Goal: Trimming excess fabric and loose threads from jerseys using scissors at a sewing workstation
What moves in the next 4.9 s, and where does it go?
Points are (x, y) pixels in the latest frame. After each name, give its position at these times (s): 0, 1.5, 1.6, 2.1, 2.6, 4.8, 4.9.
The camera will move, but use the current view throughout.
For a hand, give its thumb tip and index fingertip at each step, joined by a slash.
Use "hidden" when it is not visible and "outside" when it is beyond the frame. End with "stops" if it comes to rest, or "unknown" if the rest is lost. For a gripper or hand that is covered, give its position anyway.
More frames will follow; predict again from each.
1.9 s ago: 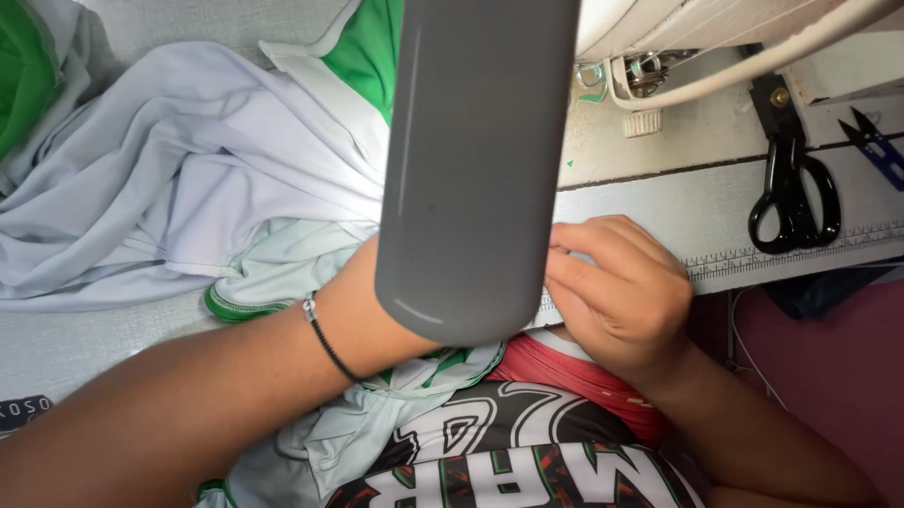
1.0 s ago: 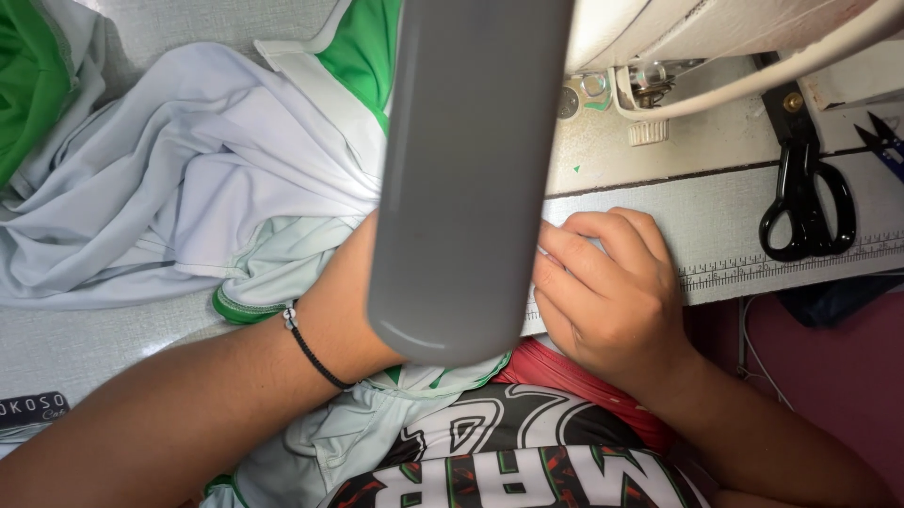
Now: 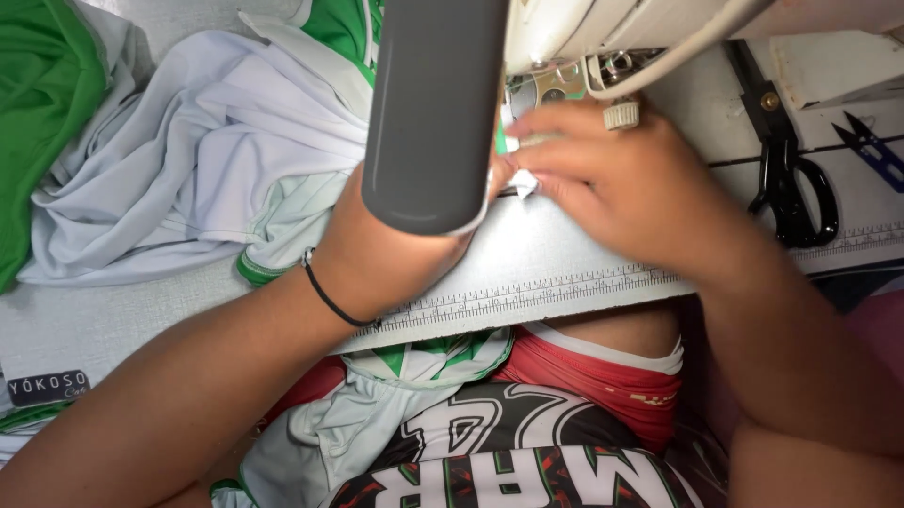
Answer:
large black scissors: (777, 141) (777, 141) (777, 141) (777, 141) (777, 141) (777, 141) (755, 151)
left hand: (499, 175)/(494, 155) (497, 230)/(496, 217) (492, 223)/(496, 196) (453, 177)/(456, 151) (373, 150)/(372, 135) (443, 96)/(468, 75) (451, 99)/(464, 64)
right hand: (539, 167)/(505, 168) (542, 203)/(513, 198) (545, 209)/(517, 202) (564, 198)/(562, 223) (579, 174)/(535, 181) (827, 207)/(807, 187) (772, 227)/(780, 176)

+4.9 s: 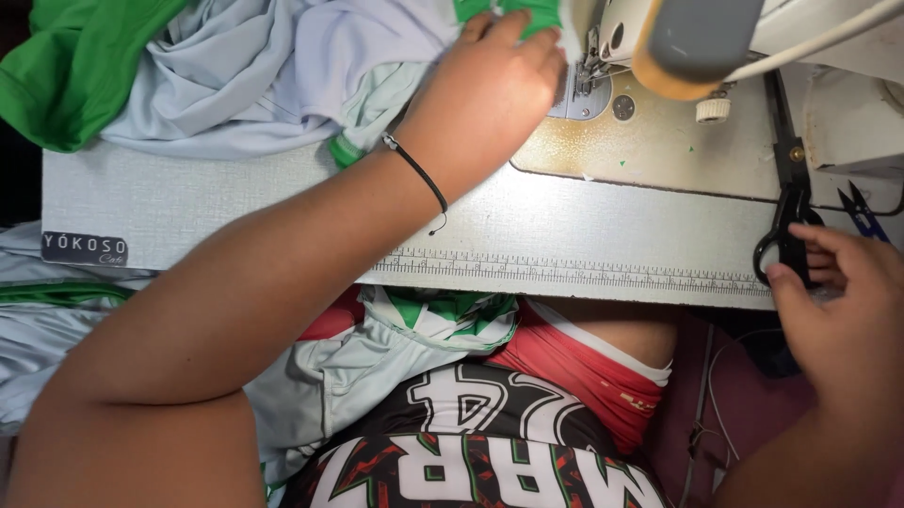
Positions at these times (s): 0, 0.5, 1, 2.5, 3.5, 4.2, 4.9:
white jersey with green collar and trim: (290, 71) (185, 183) (193, 194) (199, 197) stops
large black scissors: (794, 186) (684, 274) (509, 293) (523, 298) (697, 281) (693, 291) (684, 285)
left hand: (533, 86)/(553, 57) (384, 193)/(392, 157) (407, 200)/(404, 157) (420, 211)/(418, 186) unknown
right hand: (778, 268)/(795, 223) (734, 357)/(704, 264) (527, 363)/(526, 288) (557, 386)/(557, 301) (655, 333)/(710, 261) (656, 344)/(701, 267) (653, 340)/(698, 267)

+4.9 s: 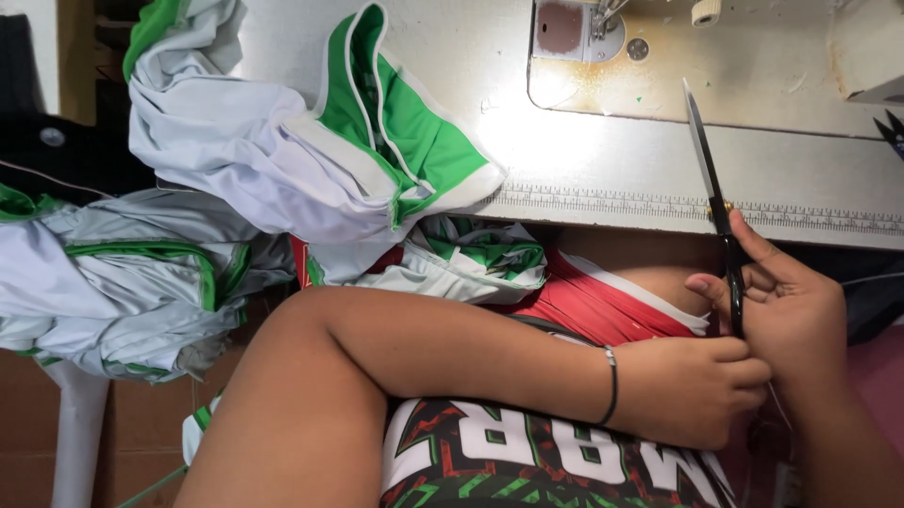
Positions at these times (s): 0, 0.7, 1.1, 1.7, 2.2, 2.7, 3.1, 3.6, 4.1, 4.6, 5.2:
white jersey with green collar and trim: (297, 148) (297, 148) (297, 148) (290, 108) (315, 133) (321, 132) (309, 135) (313, 138) (312, 143) (287, 134) (318, 148)
large black scissors: (719, 216) (722, 215) (726, 212) (700, 239) (557, 303) (559, 289) (549, 282) (540, 271) (542, 270) (588, 274) (691, 291)
left hand: (728, 432)/(710, 426) (679, 455)/(666, 459) (721, 361)/(701, 371) (322, 109)/(310, 103) (442, 131)/(439, 162) (453, 142)/(454, 174) (433, 130)/(440, 159) (442, 140)/(445, 162) (445, 144)/(448, 164) (362, 120)/(374, 115) (528, 210)/(522, 205)
right hand: (692, 282)/(736, 210) (689, 284)/(737, 213) (695, 277)/(743, 215) (647, 304)/(709, 246) (576, 398)/(575, 297) (573, 387)/(579, 287) (568, 381)/(567, 280) (553, 372)/(560, 271) (551, 370)/(563, 272) (583, 375)/(611, 273) (666, 389)/(713, 290)

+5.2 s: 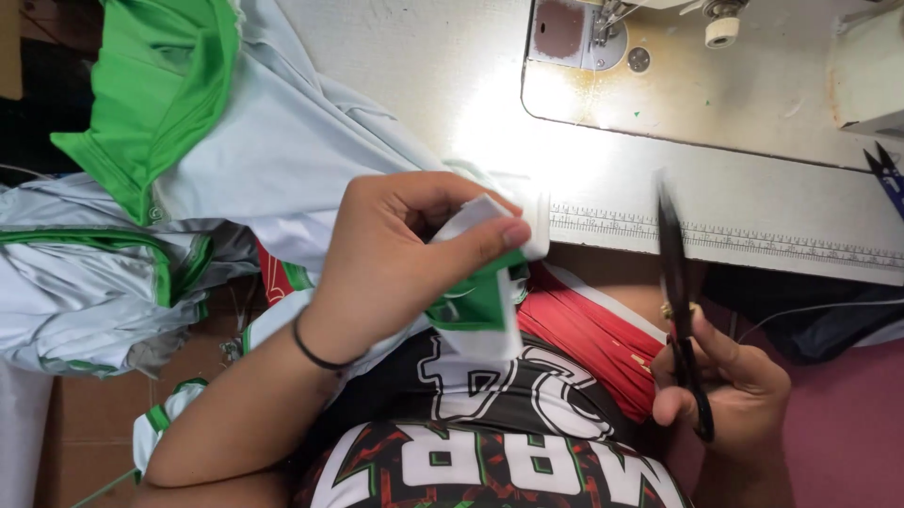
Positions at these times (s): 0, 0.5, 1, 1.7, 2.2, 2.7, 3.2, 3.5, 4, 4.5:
white jersey with green collar and trim: (290, 148) (272, 173) (275, 169) (279, 160) (273, 135) (267, 111) (249, 86) (245, 84) stops
large black scissors: (679, 310) (594, 327) (593, 332) (589, 323) (626, 283) (658, 281) (602, 276) (600, 278) (594, 284) (594, 285)
left hand: (524, 231)/(517, 224) (490, 287)/(468, 304) (473, 293)/(444, 309) (476, 288)/(463, 280) unknown
right hand: (649, 409)/(701, 311) (612, 424)/(617, 325) (611, 428)/(615, 330) (602, 405)/(613, 322) (614, 373)/(652, 289) (620, 356)/(678, 291) (602, 310)/(628, 286) (591, 309)/(624, 287) (585, 310)/(614, 291) (594, 309)/(613, 291)

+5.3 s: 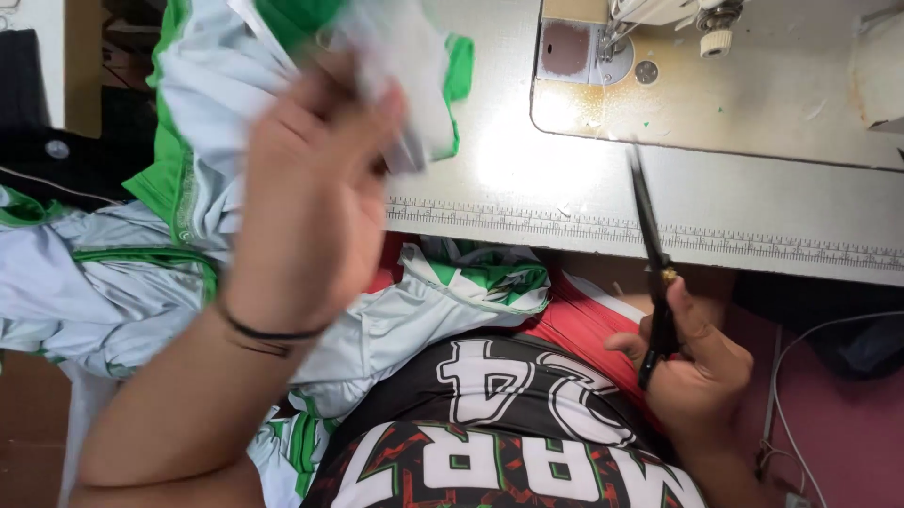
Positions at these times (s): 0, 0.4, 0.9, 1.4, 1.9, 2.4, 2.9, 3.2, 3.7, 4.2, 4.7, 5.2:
white jersey with green collar and trim: (268, 78) (285, 95) (269, 129) (277, 125) (273, 162) (267, 73) (294, 125) (300, 126) (306, 133) (311, 140) (312, 144) (301, 155)
large black scissors: (661, 272) (583, 283) (582, 298) (560, 274) (656, 322) (645, 304) (591, 286) (592, 285) (592, 285) (596, 282) (592, 278) (576, 283)
left hand: (384, 98)/(368, 79) (338, 144)/(340, 156) (376, 177)/(396, 169) (398, 171)/(402, 136) (544, 193)/(519, 113) (418, 115)/(376, 5) (466, 190)/(441, 84) (471, 190)/(454, 98) (484, 193)/(464, 113) (501, 203)/(485, 129) (490, 180)/(489, 129) (533, 151)/(487, 164)
right hand: (615, 326)/(680, 279) (555, 351)/(606, 292) (559, 345)/(606, 307) (551, 328)/(586, 284) (598, 358)/(674, 332) (596, 356)/(672, 312) (559, 341)/(614, 297) (559, 339)/(615, 297) (563, 334)/(617, 297) (562, 330)/(617, 295) (584, 315)/(614, 289) (583, 324)/(595, 297)

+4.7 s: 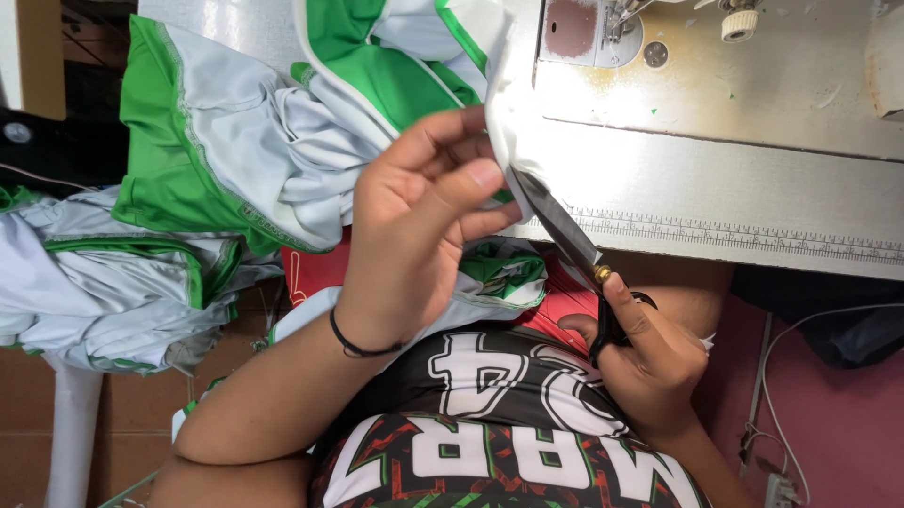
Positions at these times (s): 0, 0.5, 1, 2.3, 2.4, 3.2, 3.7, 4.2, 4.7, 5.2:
white jersey with green collar and trim: (304, 127) (292, 138) (294, 132) (305, 137) (305, 138) (310, 138) (308, 138) (311, 136) (317, 134) (368, 141)
large black scissors: (595, 268) (578, 274) (594, 276) (601, 275) (602, 275) (603, 276) (605, 276) (604, 273) (657, 264) (657, 264)
left hand: (498, 168)/(496, 112) (543, 137)/(494, 151) (465, 111)/(478, 153) (479, 163)/(491, 179) (473, 163)/(486, 179) (491, 177)/(504, 188) (492, 176)/(504, 190) (500, 183)/(511, 195) (484, 175)/(491, 184) (419, 58)/(377, 15)
right hand: (585, 306)/(618, 281) (583, 314)/(598, 289) (568, 320)/(615, 292) (565, 321)/(622, 291) (564, 320)/(623, 290) (565, 318)/(624, 291) (572, 314)/(626, 290) (589, 306)/(626, 286) (602, 306)/(672, 276) (600, 314)/(676, 277)

